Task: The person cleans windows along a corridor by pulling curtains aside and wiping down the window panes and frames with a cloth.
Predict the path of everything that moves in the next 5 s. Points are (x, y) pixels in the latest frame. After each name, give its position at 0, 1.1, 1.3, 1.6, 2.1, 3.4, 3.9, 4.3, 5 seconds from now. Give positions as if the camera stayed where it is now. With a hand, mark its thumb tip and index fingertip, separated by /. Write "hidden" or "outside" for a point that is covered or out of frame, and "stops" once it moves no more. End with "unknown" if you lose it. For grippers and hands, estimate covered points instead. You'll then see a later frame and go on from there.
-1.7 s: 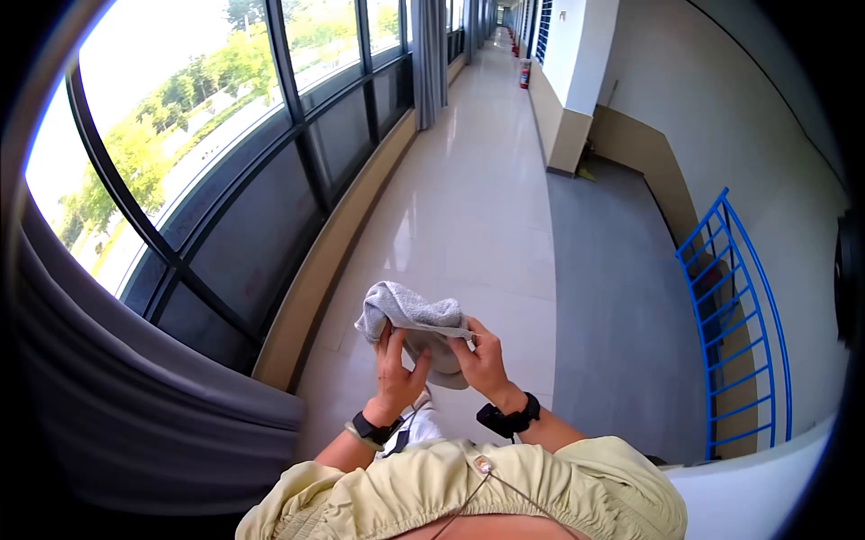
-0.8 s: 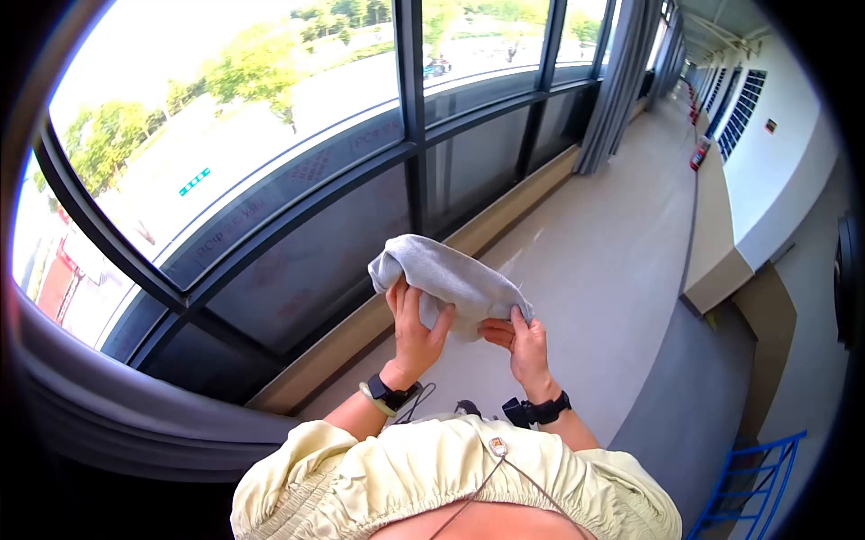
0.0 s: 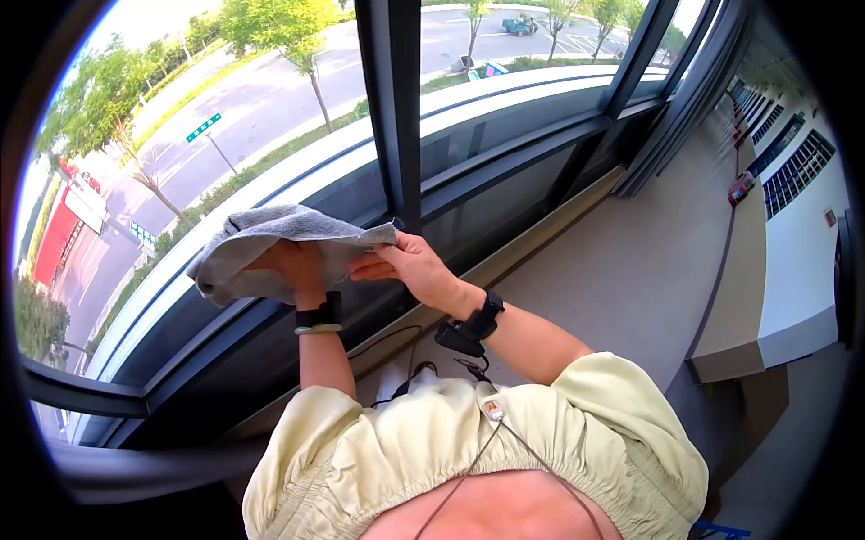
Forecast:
grey cleaning cloth: (281, 246) (529, 168) (532, 166) (571, 147) (606, 122) (649, 86) (656, 46) (631, 38) (655, 26)
left hand: (295, 222)/(271, 212) (528, 186)/(527, 169) (539, 179)/(539, 162) (585, 162)/(589, 141) (611, 134)/(612, 118) (659, 90)/(656, 80) (653, 52)/(647, 46) (623, 47)/(620, 40) (648, 11)/(658, 0)
right hand: (377, 240)/(356, 245) (562, 210)/(553, 194) (568, 197)/(560, 186) (594, 159)/(590, 149) (630, 137)/(630, 126) (661, 95)/(666, 86) (656, 38)/(665, 32) (638, 47)/(649, 33) (660, 17)/(667, 8)

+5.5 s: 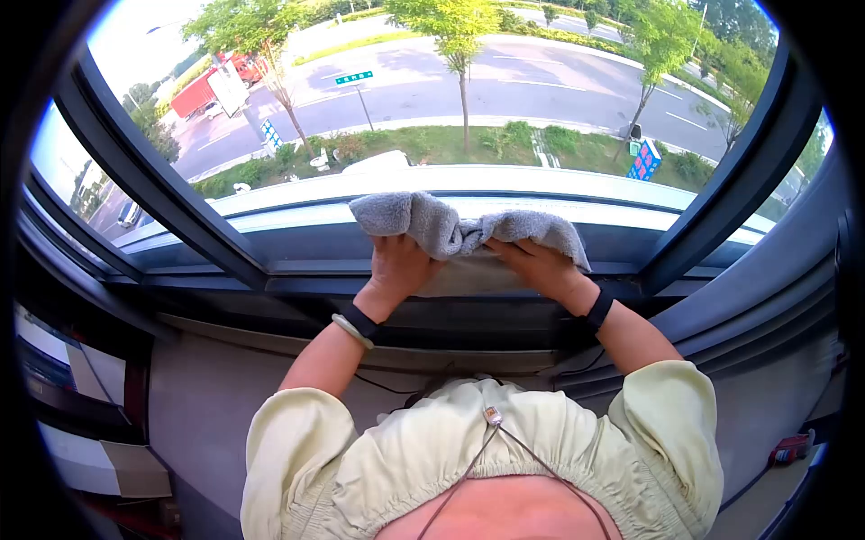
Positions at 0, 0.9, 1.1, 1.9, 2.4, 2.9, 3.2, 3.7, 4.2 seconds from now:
grey cleaning cloth: (466, 236) (612, 255) (622, 226) (793, 189) (725, 248) (753, 331) (795, 382) (816, 413) hidden
left hand: (450, 255)/(439, 208) (578, 266)/(597, 253) (582, 237)/(601, 225) (789, 188)/(803, 168) (711, 268)/(719, 255) (741, 352)/(751, 318) (786, 401)/(796, 374) unknown
right hand: (507, 261)/(485, 243) (616, 263)/(629, 242) (635, 249)/(651, 227) (795, 200)/(804, 188) (730, 260)/(731, 249) (767, 359)/(782, 345) (793, 403)/(807, 391) unknown

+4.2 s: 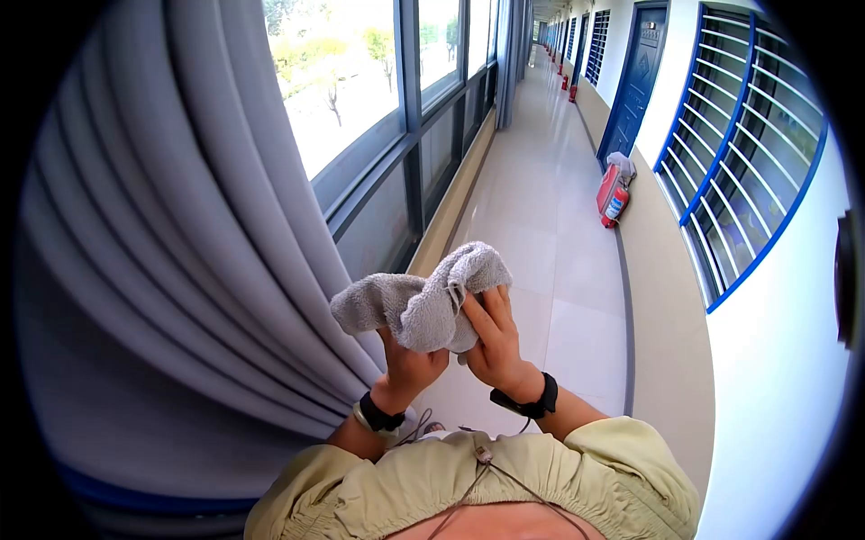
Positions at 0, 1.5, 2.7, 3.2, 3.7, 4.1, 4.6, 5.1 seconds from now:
grey cleaning cloth: (424, 302) (308, 200) (362, 93) (387, 143) (390, 92) (401, 121) (435, 63) (420, 69)
left hand: (438, 329)/(439, 298) (296, 220)/(272, 221) (350, 60)/(346, 37) (382, 157)/(385, 140) (389, 98)/(390, 82) (402, 136)/(401, 120) (430, 74)/(433, 59) (418, 75)/(412, 66)
right hand: (467, 323)/(460, 288) (318, 191)/(303, 176) (370, 58)/(375, 37) (393, 146)/(390, 129) (391, 92)/(392, 78) (406, 133)/(405, 120) (441, 69)/(442, 55) (429, 78)/(425, 65)

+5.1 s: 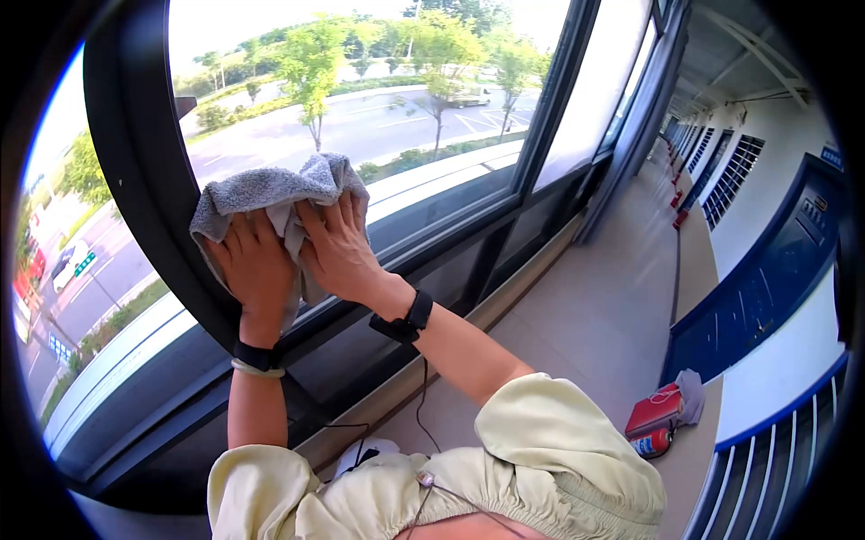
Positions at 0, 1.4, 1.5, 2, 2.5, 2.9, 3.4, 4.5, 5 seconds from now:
grey cleaning cloth: (281, 209) (495, 91) (505, 103) (474, 147) (386, 239) (487, 160) (488, 191) (441, 238) (484, 217)
left hand: (273, 227)/(250, 199) (479, 108)/(469, 75) (495, 123)/(485, 93) (480, 158)/(466, 139) (351, 254)/(333, 250) (483, 167)/(465, 147) (483, 202)/(490, 191) (433, 249)/(425, 238) (484, 232)/(479, 208)
right hand: (304, 245)/(300, 195) (501, 99)/(509, 73) (514, 106)/(520, 86) (495, 150)/(491, 145) (422, 229)/(406, 220) (505, 158)/(505, 144) (492, 196)/(487, 187) (471, 224)/(465, 221) (493, 225)/(489, 204)

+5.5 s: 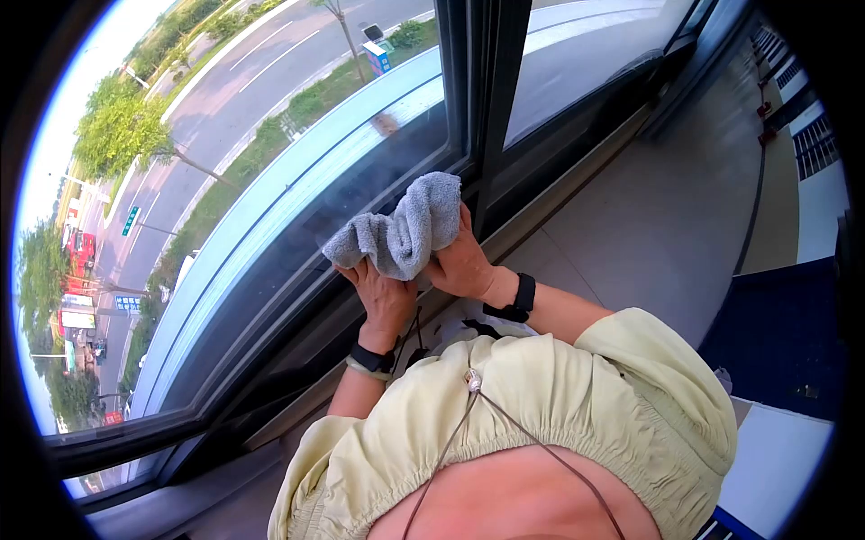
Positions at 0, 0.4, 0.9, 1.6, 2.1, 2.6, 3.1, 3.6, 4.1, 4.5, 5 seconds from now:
grey cleaning cloth: (401, 229) (549, 126) (577, 71) (661, 27) (689, 31) (685, 17) outside outside (686, 16) (676, 14) (686, 21)
left hand: (409, 260)/(389, 225) (548, 162)/(537, 122) (557, 93)/(547, 60) (657, 37)/(652, 15) (679, 29)/(676, 12) (688, 35)/(684, 17) (694, 2)/outside (707, 12)/outside (696, 27)/(694, 15) (675, 21)/(677, 10) (691, 32)/(688, 20)
right hand: (418, 258)/(405, 215) (557, 145)/(569, 112) (579, 86)/(584, 53) (666, 37)/(674, 21) (695, 41)/(703, 31) (682, 18)/(688, 4) outside outside (685, 15)/(681, 11) stops

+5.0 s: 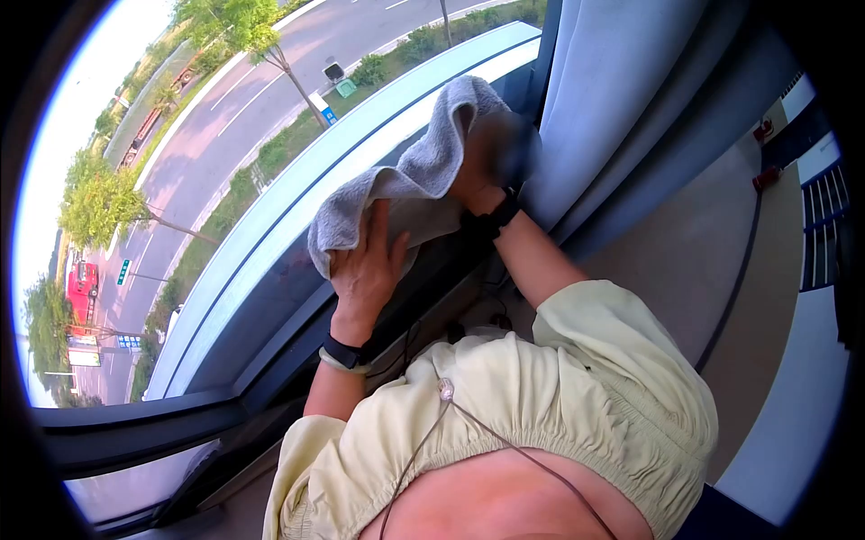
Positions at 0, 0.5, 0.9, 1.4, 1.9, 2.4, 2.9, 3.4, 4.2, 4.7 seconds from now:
grey cleaning cloth: (412, 175) (425, 189) (210, 333) (303, 331) (481, 178) (453, 202) (271, 383) (383, 345) (705, 247) (740, 163)
left hand: (404, 234)/(381, 198) (424, 228)/(414, 193) (199, 367)/(175, 360) (308, 345)/(276, 337) (497, 216)/(483, 191) (459, 246)/(454, 222) (276, 404)/(261, 394) (392, 364)/(387, 348) (707, 261)/(722, 250) (743, 169)/(752, 161)
right hand: (417, 147)/(434, 110) (438, 171)/(441, 167) (220, 348)/(194, 344) (328, 333)/(309, 331) (501, 169)/(510, 154) (475, 188)/(483, 180) (286, 390)/(276, 387) (409, 348)/(398, 344) (697, 268)/(699, 258) (739, 179)/(738, 173)

